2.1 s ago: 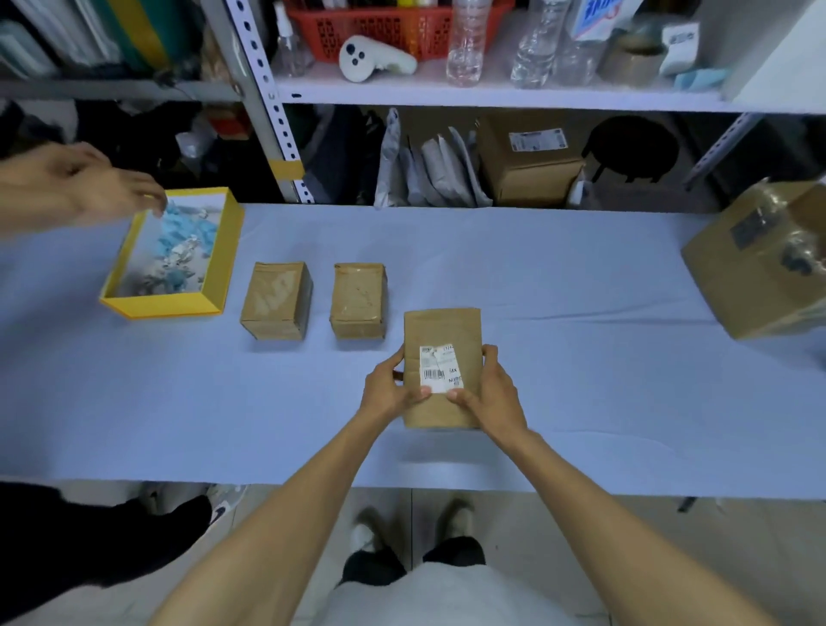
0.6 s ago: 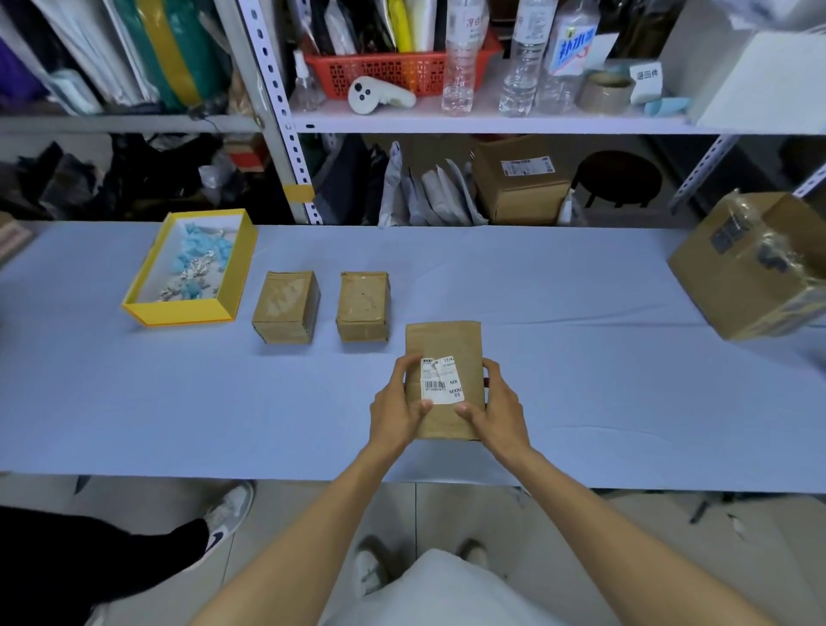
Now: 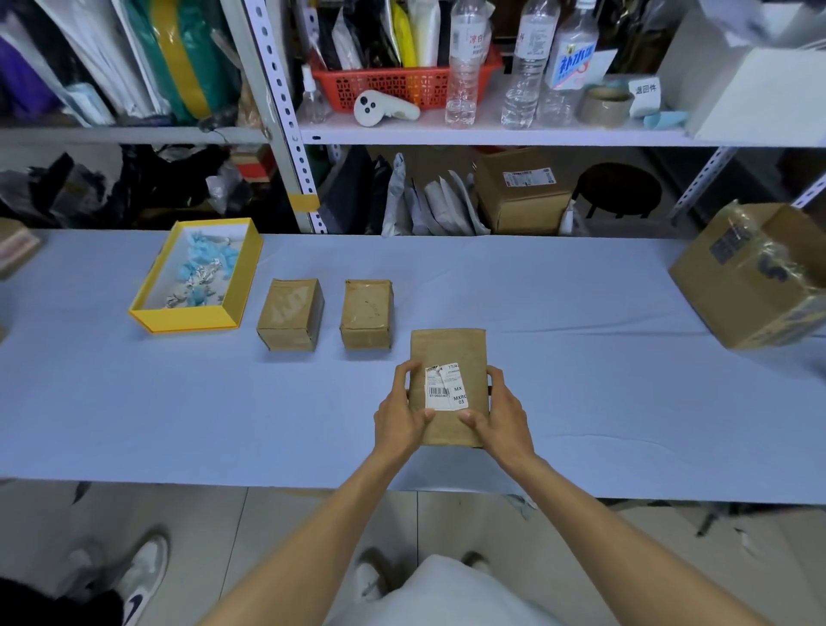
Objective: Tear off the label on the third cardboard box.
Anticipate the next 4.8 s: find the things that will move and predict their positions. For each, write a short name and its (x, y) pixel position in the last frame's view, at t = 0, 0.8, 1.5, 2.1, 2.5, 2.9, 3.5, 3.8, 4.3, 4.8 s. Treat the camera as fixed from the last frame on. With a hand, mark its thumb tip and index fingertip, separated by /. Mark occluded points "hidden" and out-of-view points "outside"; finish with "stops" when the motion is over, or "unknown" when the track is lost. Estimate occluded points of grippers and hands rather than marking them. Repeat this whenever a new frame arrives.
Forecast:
left hand: (430, 410)/(422, 367) (428, 412)/(414, 354) (428, 374)/(426, 374) (427, 379)/(420, 346) (435, 372)/(429, 375) (434, 369)/(429, 375) (438, 381)/(427, 354) (443, 375)/(434, 363) (441, 365)/(432, 370) (438, 369)/(431, 375)

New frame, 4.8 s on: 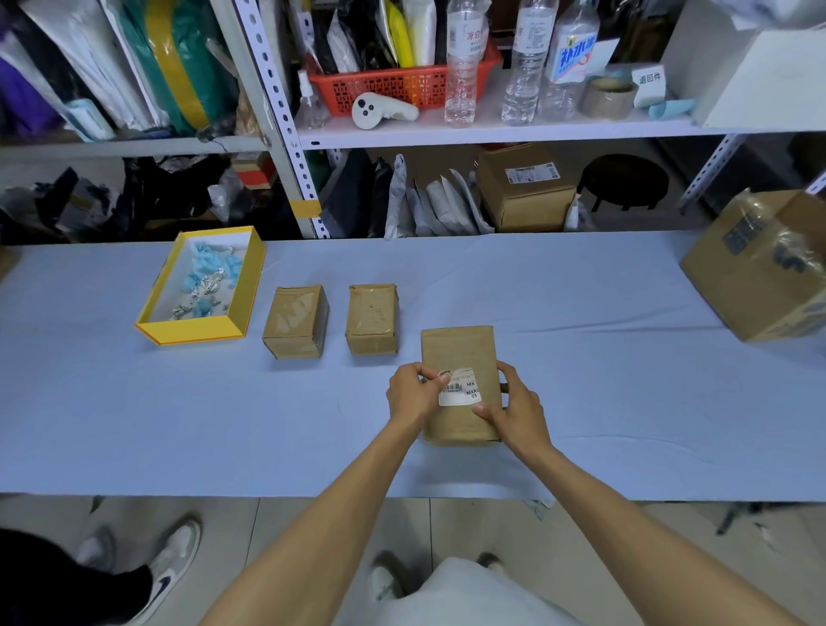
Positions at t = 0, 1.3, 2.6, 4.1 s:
white barcode label: (460, 387) (459, 389) (448, 356) (417, 331)
left hand: (446, 374)/(439, 380) (445, 376)/(446, 390) (434, 364)/(429, 347) (434, 407)/(400, 341)
right hand: (476, 405)/(491, 363) (475, 400)/(492, 360) (474, 400)/(493, 362) (488, 357)/(485, 339)

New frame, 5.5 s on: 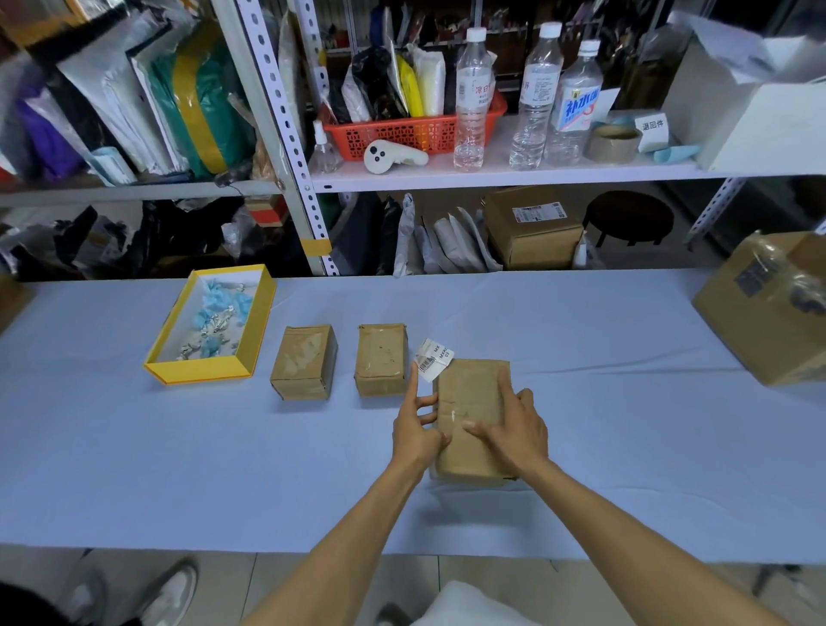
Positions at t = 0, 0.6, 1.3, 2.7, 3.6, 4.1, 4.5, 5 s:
large closed brown cardboard box: (474, 419) (472, 385) (471, 351) stops
white barcode label: (432, 359) (431, 333) (433, 299) (463, 319) (489, 324) (489, 328) (475, 323) (486, 328)
left hand: (452, 434)/(414, 368) (455, 399)/(416, 340) (452, 358)/(416, 305) (458, 312)/(452, 316) (493, 318)/(472, 322) (488, 327)/(486, 326) (470, 325)/(473, 320) (491, 327)/(486, 329)
right hand: (462, 421)/(498, 371) (476, 394)/(504, 358) (472, 357)/(506, 323) (470, 312)/(468, 312) (485, 325)/(486, 323) (487, 328)/(482, 320) (472, 321)/(474, 312) (492, 332)/(484, 326)

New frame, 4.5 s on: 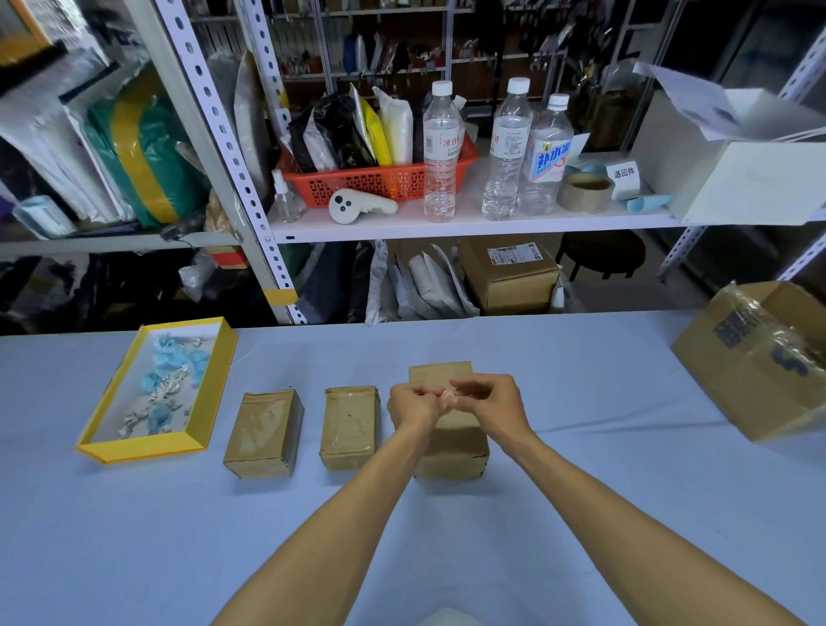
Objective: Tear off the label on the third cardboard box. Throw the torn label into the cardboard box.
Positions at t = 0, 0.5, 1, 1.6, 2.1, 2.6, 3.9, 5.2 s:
white barcode label: (449, 398) (461, 403) (472, 398) (467, 399) (440, 394) (440, 419) (772, 466) outside
left hand: (445, 397)/(447, 393) (467, 402)/(461, 403) (470, 391)/(462, 382) (468, 401)/(465, 397) (439, 389)/(435, 390) (438, 420)/(440, 421) (764, 468)/(760, 462) outside
right hand: (446, 398)/(448, 385) (468, 407)/(460, 403) (472, 400)/(468, 393) (469, 404)/(469, 395) (443, 393)/(434, 386) (447, 424)/(449, 412) (784, 470)/(777, 468) outside

